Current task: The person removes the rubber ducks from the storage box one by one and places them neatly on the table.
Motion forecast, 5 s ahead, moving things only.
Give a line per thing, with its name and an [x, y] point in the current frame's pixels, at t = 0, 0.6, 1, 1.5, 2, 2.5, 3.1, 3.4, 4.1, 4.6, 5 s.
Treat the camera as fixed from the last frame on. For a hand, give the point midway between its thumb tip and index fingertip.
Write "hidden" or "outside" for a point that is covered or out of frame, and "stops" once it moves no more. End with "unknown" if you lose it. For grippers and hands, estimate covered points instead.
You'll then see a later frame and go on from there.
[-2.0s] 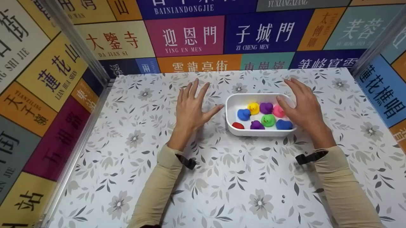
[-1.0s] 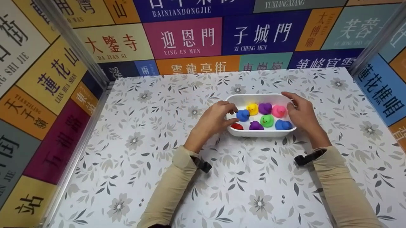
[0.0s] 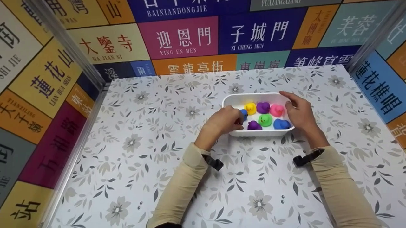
red rubber duck: hidden [243, 123] [241, 115] [233, 109] [222, 103] [213, 106] [214, 112] stops
left hand: [246, 125] [252, 118] [249, 114] [241, 110] [229, 102] [219, 105] [221, 112] [222, 111] [221, 112] [224, 105] [234, 101]

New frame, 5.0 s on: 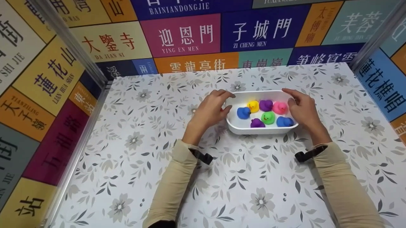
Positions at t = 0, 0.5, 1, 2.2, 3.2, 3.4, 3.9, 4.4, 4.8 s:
blue rubber duck: [244, 113] [244, 113] [245, 112] [245, 108] [236, 101] [234, 99] [226, 100] [215, 103] [207, 104]
left hand: [237, 99] [248, 105] [253, 105] [250, 106] [243, 98] [241, 97] [234, 97] [223, 99] [216, 101]

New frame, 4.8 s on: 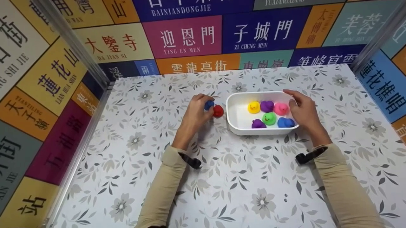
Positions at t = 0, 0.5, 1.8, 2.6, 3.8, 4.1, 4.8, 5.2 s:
left hand: [217, 102] [212, 107] [215, 104] [234, 106] [262, 104] [262, 105] [263, 104] [260, 105]

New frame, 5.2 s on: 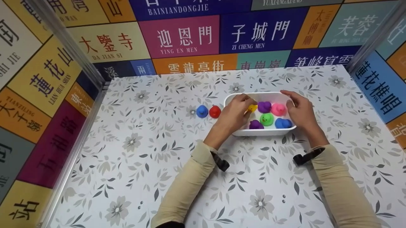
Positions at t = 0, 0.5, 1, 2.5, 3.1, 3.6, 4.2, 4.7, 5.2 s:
yellow rubber duck: [252, 108] [245, 105] [236, 104] [201, 101] [190, 109] stops
left hand: [258, 105] [253, 105] [243, 105] [208, 100] [197, 105] [197, 108] [197, 108] [199, 105] [210, 101]

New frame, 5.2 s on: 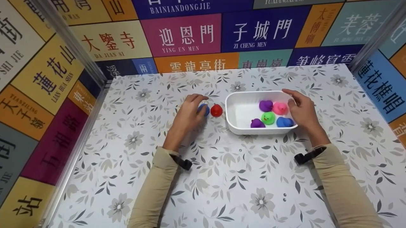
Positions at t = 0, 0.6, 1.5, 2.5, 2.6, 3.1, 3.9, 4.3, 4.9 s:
green rubber duck: [268, 118] [268, 118] [268, 118] [268, 118] [268, 118] [268, 118] [268, 117] [268, 113] [262, 105]
left hand: [211, 100] [231, 104] [259, 110] [274, 113] [275, 113] [274, 115] [274, 112] [274, 110] [266, 107]

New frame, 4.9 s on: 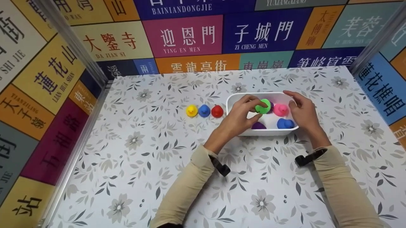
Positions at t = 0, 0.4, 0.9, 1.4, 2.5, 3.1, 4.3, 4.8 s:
green rubber duck: [263, 106] [254, 102] [250, 99] [230, 97] [200, 98] [185, 99] [180, 111] [180, 111]
left hand: [267, 109] [259, 103] [254, 99] [235, 97] [205, 98] [192, 98] [186, 108] [186, 108]

